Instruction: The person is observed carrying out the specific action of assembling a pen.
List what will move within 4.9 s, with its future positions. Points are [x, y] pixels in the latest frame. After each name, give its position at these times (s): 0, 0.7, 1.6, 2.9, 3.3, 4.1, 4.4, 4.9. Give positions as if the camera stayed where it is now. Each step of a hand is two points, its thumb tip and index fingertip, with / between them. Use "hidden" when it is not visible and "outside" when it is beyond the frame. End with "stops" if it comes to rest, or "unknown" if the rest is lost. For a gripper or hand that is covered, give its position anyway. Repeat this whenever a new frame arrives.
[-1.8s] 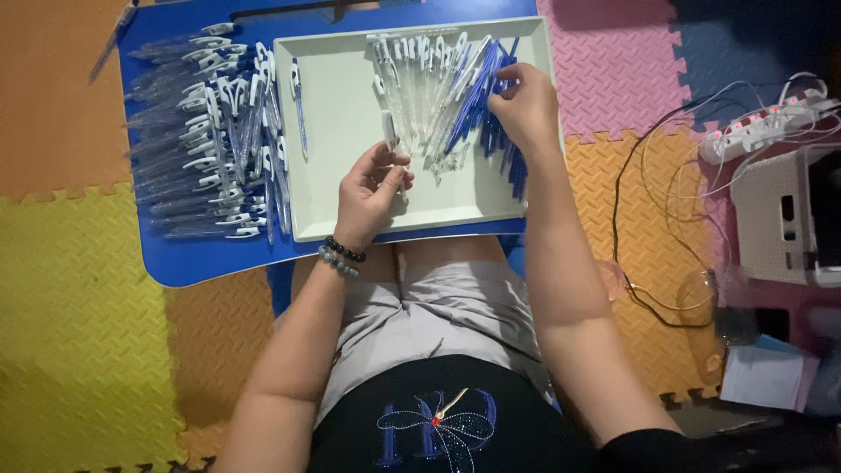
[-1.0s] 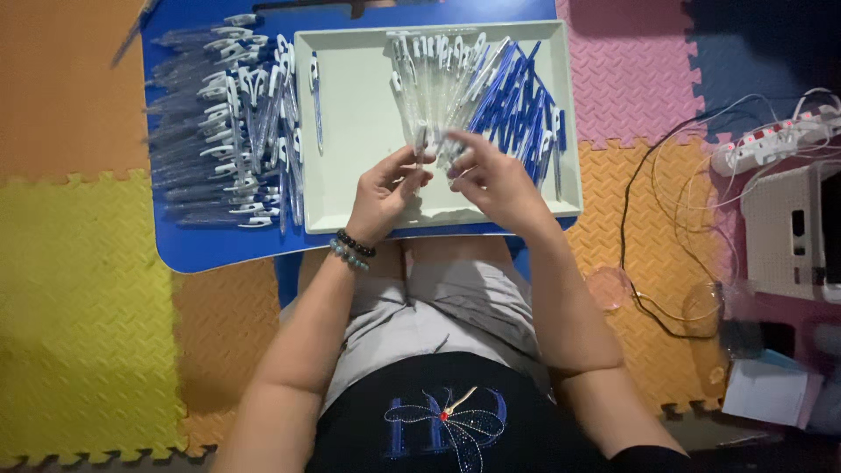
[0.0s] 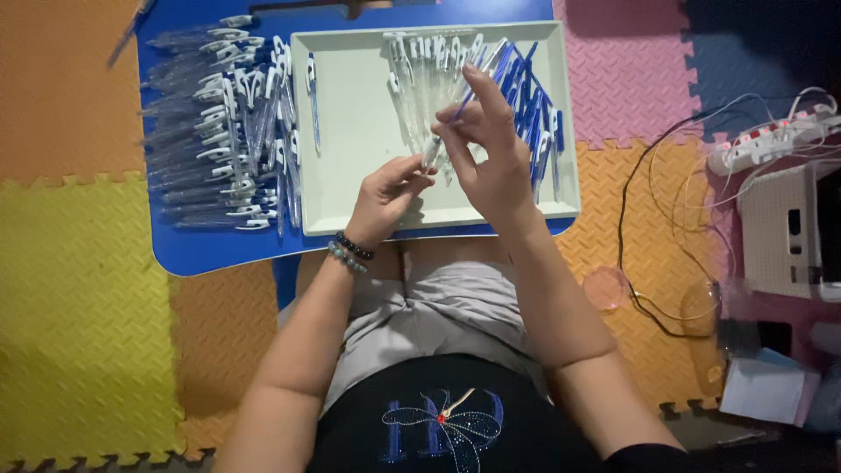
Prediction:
blue pen plunger: hidden hidden [551, 148] [491, 123] [448, 142] [462, 118] [459, 123] [458, 126]
left hand: [423, 183]/[429, 156] [421, 175]/[423, 147] [412, 170]/[408, 140] [414, 178]/[417, 152] [412, 176]/[416, 153] [416, 185]/[423, 162] [415, 186]/[426, 164] [422, 184]/[426, 163]
right hand: [439, 127]/[470, 80] [504, 134]/[503, 126] [548, 153]/[554, 145] [488, 138]/[492, 111] [443, 168]/[448, 125] [459, 115]/[472, 98] [454, 120]/[471, 107] [455, 121]/[473, 114]

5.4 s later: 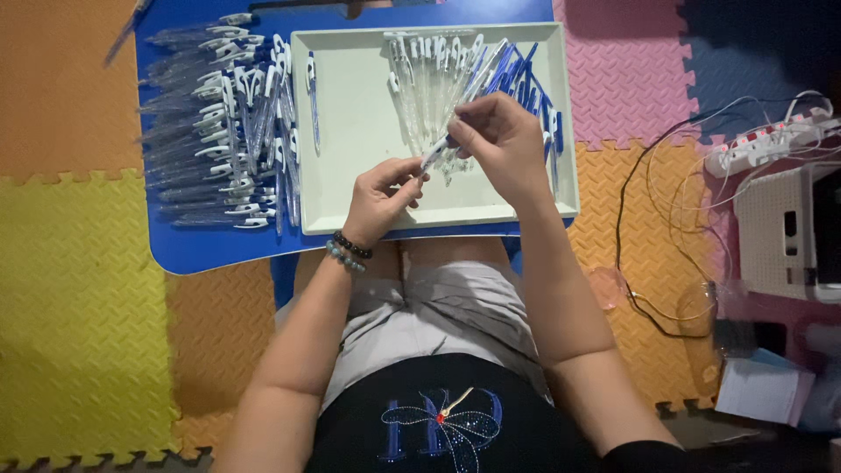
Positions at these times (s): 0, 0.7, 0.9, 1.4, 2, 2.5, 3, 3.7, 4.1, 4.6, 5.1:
clear pen barrel with white clip: [424, 166] [426, 163] [425, 162] [426, 162] [428, 163] [427, 164] [428, 165] [317, 100] [333, 114] stops
blue pen plunger: [452, 135] [450, 135] [453, 136] [453, 134] [453, 135] [452, 135] [453, 136] [320, 66] [333, 67] stops
left hand: [422, 181]/[426, 160] [420, 179]/[426, 161] [420, 176]/[426, 159] [421, 176]/[427, 156] [423, 175]/[429, 157] [422, 179]/[429, 160] [423, 179]/[429, 160] [321, 115]/[313, 95] [419, 101]/[394, 77] [409, 127]/[403, 104] [433, 156]/[436, 149]
right hand: [449, 126]/[457, 113] [455, 134]/[450, 127] [459, 132]/[451, 127] [455, 130]/[455, 135] [460, 136]/[454, 133] [459, 138]/[449, 130] [457, 135]/[455, 133] [504, 137]/[500, 137] [459, 162]/[463, 160] [485, 156]/[479, 143] [458, 152]/[458, 142]

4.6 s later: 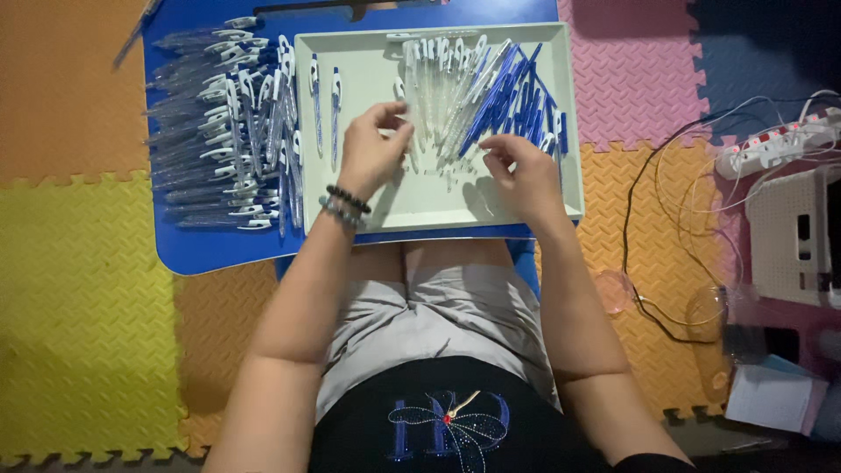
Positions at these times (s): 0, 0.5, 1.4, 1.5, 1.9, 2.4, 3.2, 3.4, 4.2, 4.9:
clear pen barrel with white clip: hidden [427, 150] [438, 133] [434, 133] [436, 152] [436, 162] [440, 164] [425, 155] [419, 158] [429, 167]
blue ink refill: hidden hidden hidden hidden hidden hidden hidden [540, 84] [520, 76] [475, 98]
left hand: [412, 129]/[407, 106] [436, 158]/[439, 152] [454, 167]/[455, 161] [452, 167]/[454, 162] [436, 157]/[443, 145] [432, 176]/[441, 159] [431, 180]/[445, 162] [421, 172]/[428, 151] [419, 175]/[420, 149] [430, 182]/[432, 156]
right hand: [488, 158]/[482, 145] [460, 154]/[461, 144] [459, 156]/[464, 155] [468, 149]/[472, 154] [494, 125]/[496, 128] [473, 131]/[480, 127] [476, 141]/[476, 140] [548, 99]/[548, 101] [518, 77]/[520, 54] [490, 77]/[506, 61]

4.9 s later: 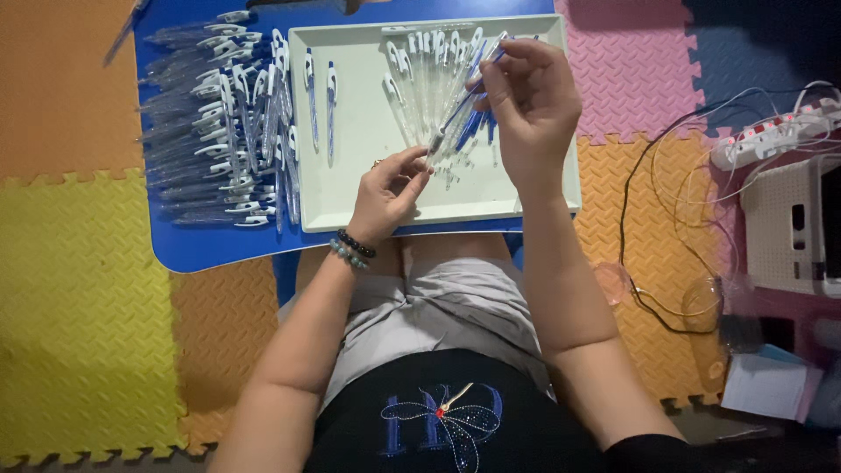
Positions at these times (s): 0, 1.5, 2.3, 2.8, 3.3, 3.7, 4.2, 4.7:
clear pen barrel with white clip: [426, 160] [410, 150] [425, 158] stops
blue pen plunger: hidden [493, 113] [460, 116] [464, 110] [460, 114] [455, 119] stops
left hand: [426, 176]/[428, 150] [407, 164]/[406, 133] [417, 175]/[425, 150] [414, 176]/[427, 153] stops
right hand: [486, 68]/[501, 52] [489, 126]/[494, 107] [459, 124]/[459, 91] [470, 107]/[476, 82] [456, 109]/[464, 95] [459, 110]/[457, 97] [457, 109]/[454, 98] [455, 110]/[461, 105]

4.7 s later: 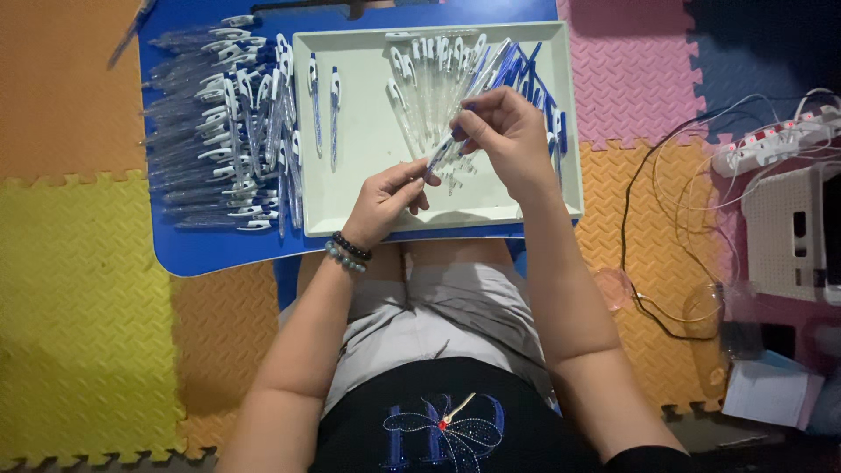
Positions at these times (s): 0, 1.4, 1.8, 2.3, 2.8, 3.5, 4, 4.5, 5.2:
clear pen barrel with white clip: [432, 163] [430, 155] [308, 105] [314, 114] stops
clear pen barrel with white clip: [406, 122] [406, 122] [406, 122] [406, 122] [405, 120] [398, 139] [420, 139] [437, 158] [435, 126]
left hand: [420, 182]/[434, 162] [420, 176]/[425, 154] [317, 118]/[311, 96] [377, 130]/[374, 117] [425, 134]/[400, 116] [404, 135]/[401, 119] [420, 164]/[427, 146] [426, 177]/[437, 160] [444, 153]/[443, 146]
right hand: [459, 116]/[465, 111] [456, 121]/[450, 118] [519, 111]/[522, 102] [508, 130]/[508, 117] [500, 140]/[502, 131] [486, 163]/[485, 159] [483, 158]/[484, 144] [484, 111]/[482, 109] [453, 146]/[452, 136]

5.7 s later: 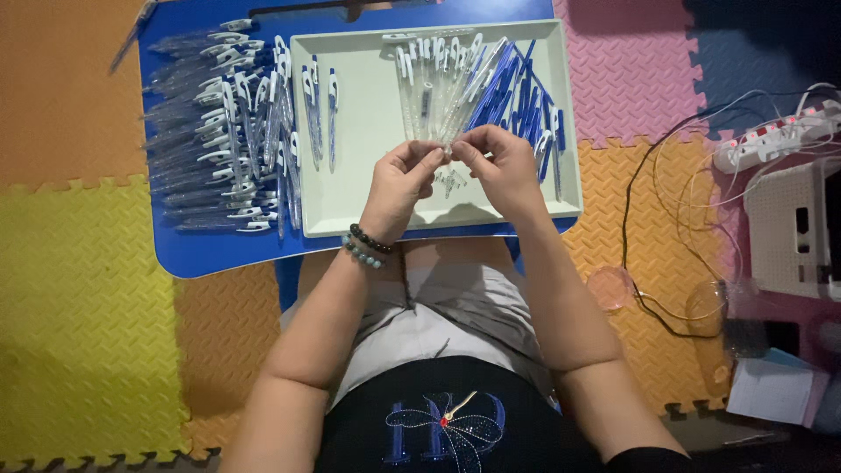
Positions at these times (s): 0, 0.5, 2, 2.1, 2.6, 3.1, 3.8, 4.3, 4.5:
clear pen barrel with white clip: [424, 126] [428, 127] [432, 155] [433, 156] [430, 152] [398, 141] [410, 152] [420, 160] [423, 161]
blue ink refill: hidden hidden hidden hidden hidden [528, 63] [524, 65] [488, 76] [472, 87]
left hand: [443, 151]/[445, 146] [450, 154]/[444, 149] [430, 165]/[432, 153] [431, 166]/[434, 156] [427, 167]/[435, 144] [407, 161]/[409, 142] [415, 176]/[413, 148] [423, 179]/[423, 160] [424, 179]/[425, 160]
right hand: [456, 144]/[457, 145] [460, 141]/[455, 153] [483, 124]/[485, 126] [484, 124]/[485, 127] [512, 98]/[507, 88] [529, 80]/[525, 73] [520, 83]/[534, 51] [493, 74]/[527, 35] [477, 81]/[503, 44]

